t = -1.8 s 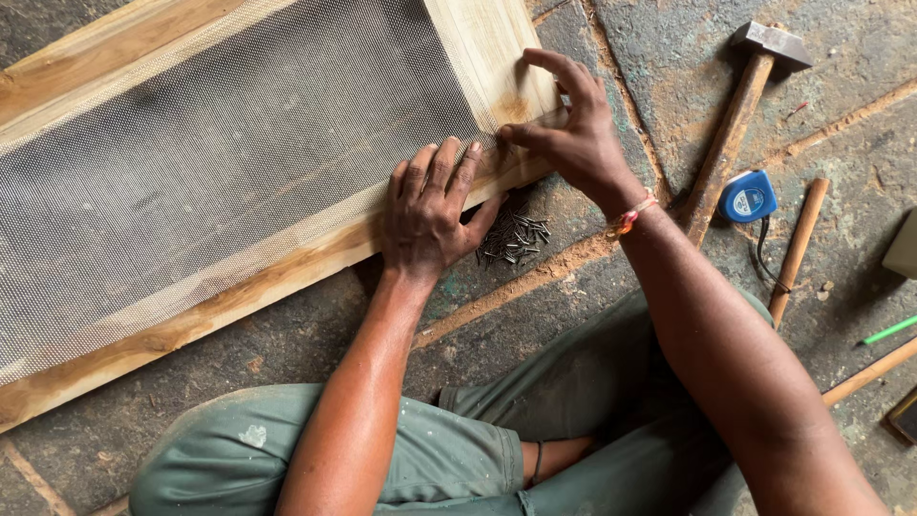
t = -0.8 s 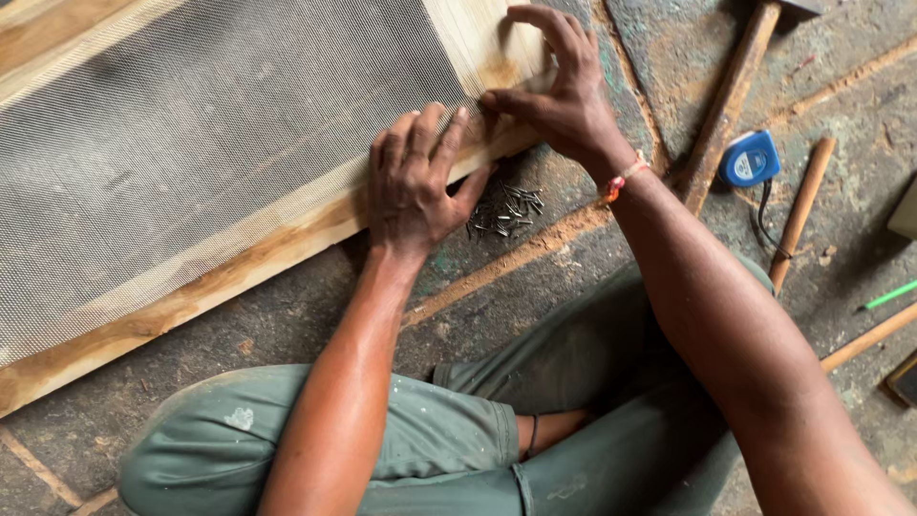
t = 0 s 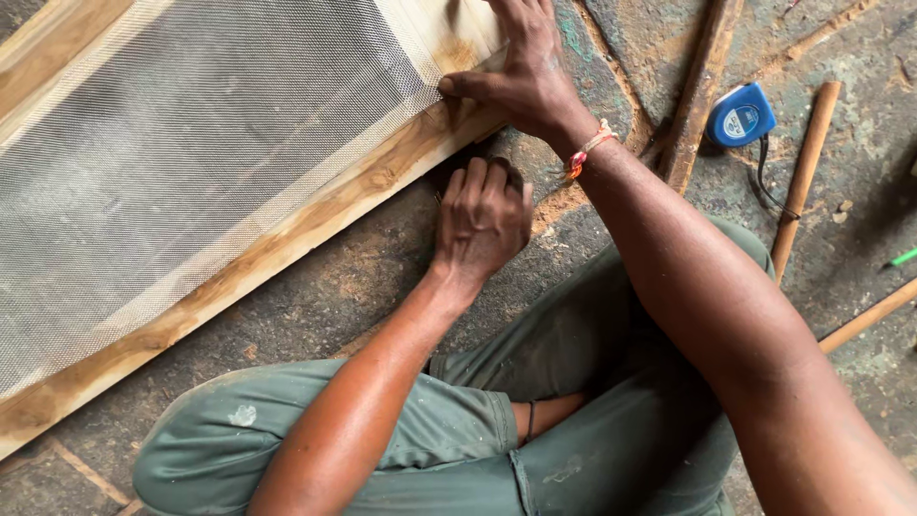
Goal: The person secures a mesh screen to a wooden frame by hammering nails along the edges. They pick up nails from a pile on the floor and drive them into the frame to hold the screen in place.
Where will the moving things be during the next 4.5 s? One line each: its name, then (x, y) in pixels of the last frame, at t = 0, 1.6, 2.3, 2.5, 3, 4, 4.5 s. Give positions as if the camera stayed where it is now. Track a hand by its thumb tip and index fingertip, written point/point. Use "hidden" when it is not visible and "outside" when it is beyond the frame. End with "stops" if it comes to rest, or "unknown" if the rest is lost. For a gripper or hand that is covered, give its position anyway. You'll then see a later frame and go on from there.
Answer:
wooden-handled hammer: (706, 72) (706, 72) (706, 72) (706, 72) (650, 20) (545, 114) (542, 112)
left hand: (525, 184)/(506, 200) (437, 80)/(433, 81) (433, 77)/(432, 82) (440, 80)/(435, 82) (440, 90)/(406, 88) (448, 88)/(434, 81) (420, 92)/(422, 62)
right hand: (447, 87)/outside (461, 79)/outside outside (711, 71)/(749, 83) (656, 88)/(680, 51) (580, 152)/(573, 114) (579, 152)/(566, 117)

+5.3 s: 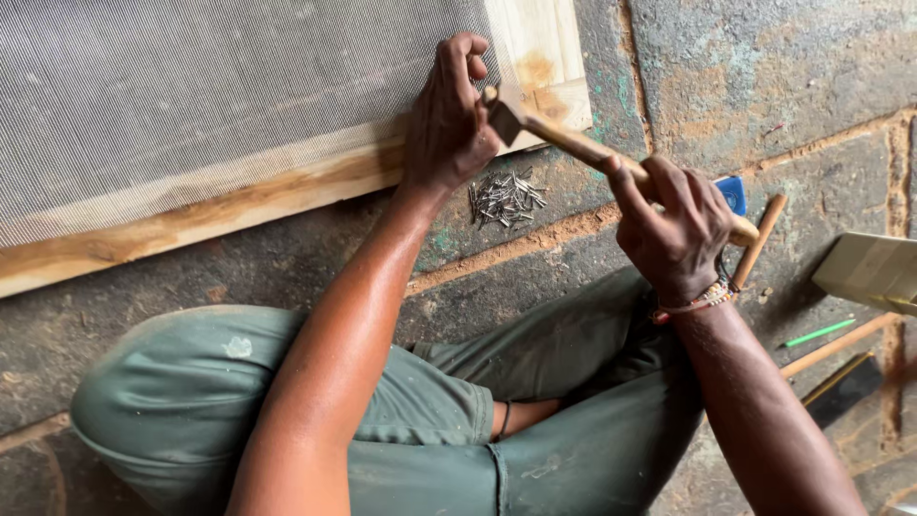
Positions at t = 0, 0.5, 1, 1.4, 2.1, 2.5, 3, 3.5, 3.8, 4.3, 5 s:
wooden-handled hammer: (590, 151) (604, 120) (596, 117) (620, 108) (658, 97) (662, 125) (713, 97) stops
small metal nail: hidden hidden hidden hidden hidden hidden hidden (547, 80) outside (508, 2) (501, 12)
left hand: (490, 116)/(480, 59) (463, 92)/(475, 51) (462, 95)/(470, 55) (464, 94)/(471, 53) (470, 106)/(483, 72) (529, 183)/(535, 185) (541, 190)/(541, 192) (537, 93)/(543, 86) outside (510, 2)/(501, 7) (502, 10)/(496, 14)
right hand: (631, 170)/(611, 153) (631, 159)/(626, 141) (619, 169)/(626, 135) (622, 164)/(634, 138) (634, 127)/(659, 103) (647, 105)/(667, 96) (644, 101)/(677, 97) (644, 111)/(673, 104) (642, 115)/(669, 109) (636, 118)/(661, 114) (629, 119)/(661, 114)

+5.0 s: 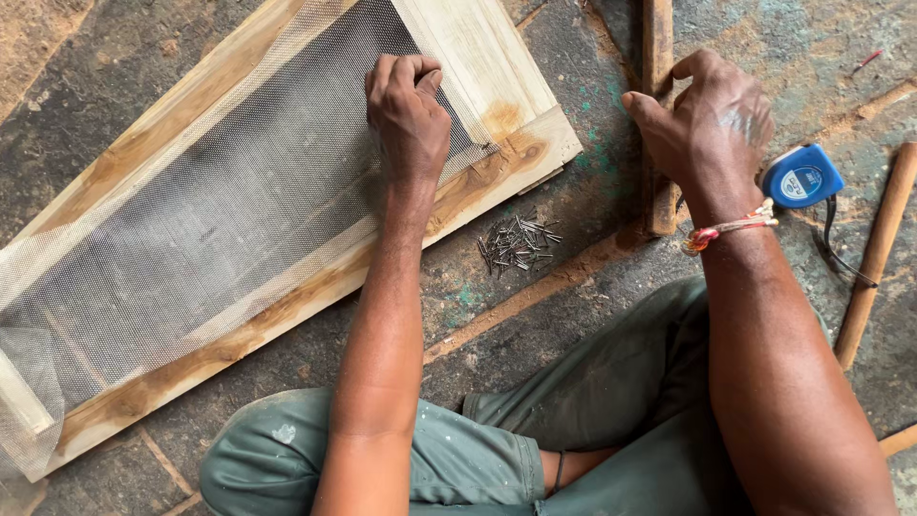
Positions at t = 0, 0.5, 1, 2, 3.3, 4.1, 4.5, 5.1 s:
wooden-handled hammer: (658, 83) (658, 83) (658, 83) (658, 83) (658, 83) (500, 110) (498, 112) (513, 101)
small metal nail: (436, 70) (439, 72) (436, 79) (434, 79) (445, 72) (424, 82) stops
left hand: (436, 68)/(433, 73) (431, 70)/(431, 72) (428, 78)/(427, 86) (427, 85)/(426, 92) (438, 75)/(438, 79) (428, 77)/(427, 91) (431, 75)/(427, 87) (458, 105)/(401, 33)
right hand: (632, 102)/(683, 77) (633, 102)/(683, 79) (631, 103)/(682, 79) (635, 108)/(683, 80) (649, 114)/(682, 95) (550, 146)/(529, 111) (545, 154)/(527, 118) (558, 145)/(542, 114)

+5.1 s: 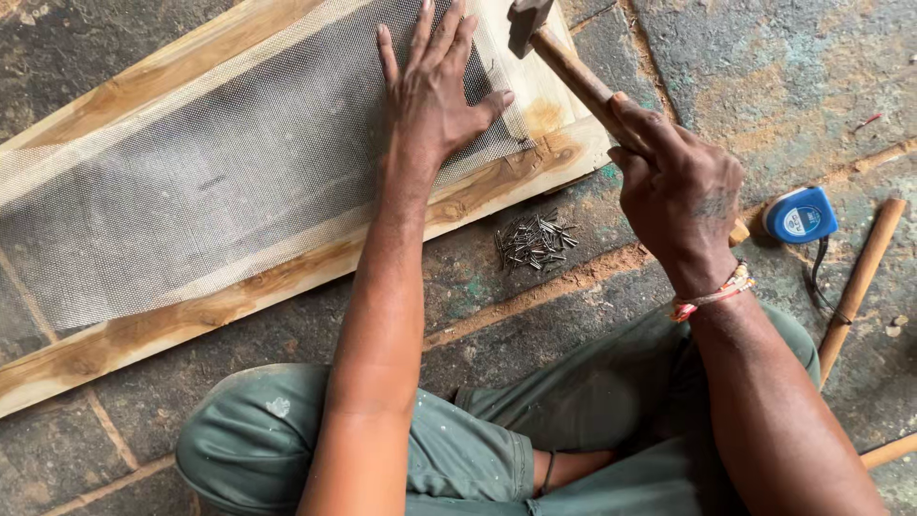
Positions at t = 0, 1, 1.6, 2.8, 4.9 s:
wooden-handled hammer: (595, 93) (575, 69) (549, 93) (575, 78) hidden
wooden frame with mesh screen: (251, 172) (251, 172) (251, 172) (251, 172) (295, 77)
left hand: (510, 94)/(467, 13) (514, 90)/(478, 4) (521, 85)/outside (521, 84)/outside (45, 298)/outside
right hand: (622, 143)/(618, 110) (603, 146)/(595, 107) (608, 140)/(594, 104) (613, 125)/(605, 89) unknown

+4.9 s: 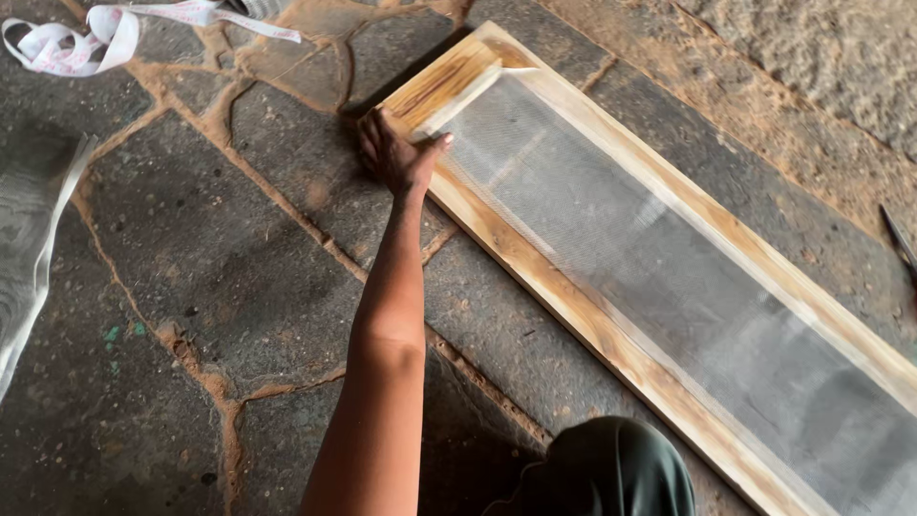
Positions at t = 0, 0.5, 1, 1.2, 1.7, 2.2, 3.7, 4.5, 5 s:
wooden frame with mesh screen: (688, 287) (692, 270) (660, 300) (652, 292) (559, 251) (650, 271) (628, 254) stops
small metal nail: hidden hidden hidden hidden hidden hidden (821, 515) outside (903, 381)
left hand: (451, 137)/(372, 106) (447, 139)/(380, 88) (447, 146)/(390, 106) (425, 174)/(360, 133) (412, 170)/(371, 151) (806, 302)/(805, 261) (798, 509)/(791, 502) outside/(915, 397) (897, 376)/(893, 373)

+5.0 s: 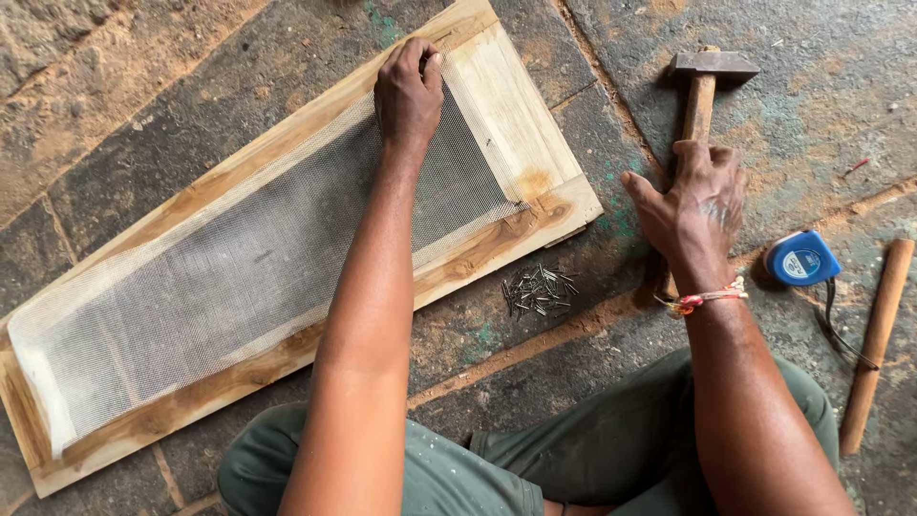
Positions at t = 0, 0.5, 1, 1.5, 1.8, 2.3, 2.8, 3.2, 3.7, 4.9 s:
wooden-handled hammer: (695, 136) (695, 136) (695, 136) (693, 151) (603, 93) (516, 133) (519, 127) (516, 123) (519, 141) (504, 127)
small metal nail: (438, 54) (440, 57) (462, 96) (465, 98) (456, 93) (448, 95) stops
left hand: (432, 57)/(431, 59) (434, 62)/(430, 66) (459, 103)/(456, 100) (455, 106)/(454, 102) (448, 101)/(447, 100) (448, 92)/(442, 97) (447, 99)/(443, 99) (467, 131)/(434, 61) (470, 130)/(422, 63) (467, 137)/(415, 64)
right hand: (624, 185)/(680, 149) (623, 188)/(677, 156) (625, 194)/(683, 160) (684, 181)/(697, 177) (600, 156)/(624, 109) (542, 170)/(532, 129) (540, 164)/(529, 131) (538, 164)/(532, 129) (539, 168)/(528, 136) (531, 171)/(519, 142)

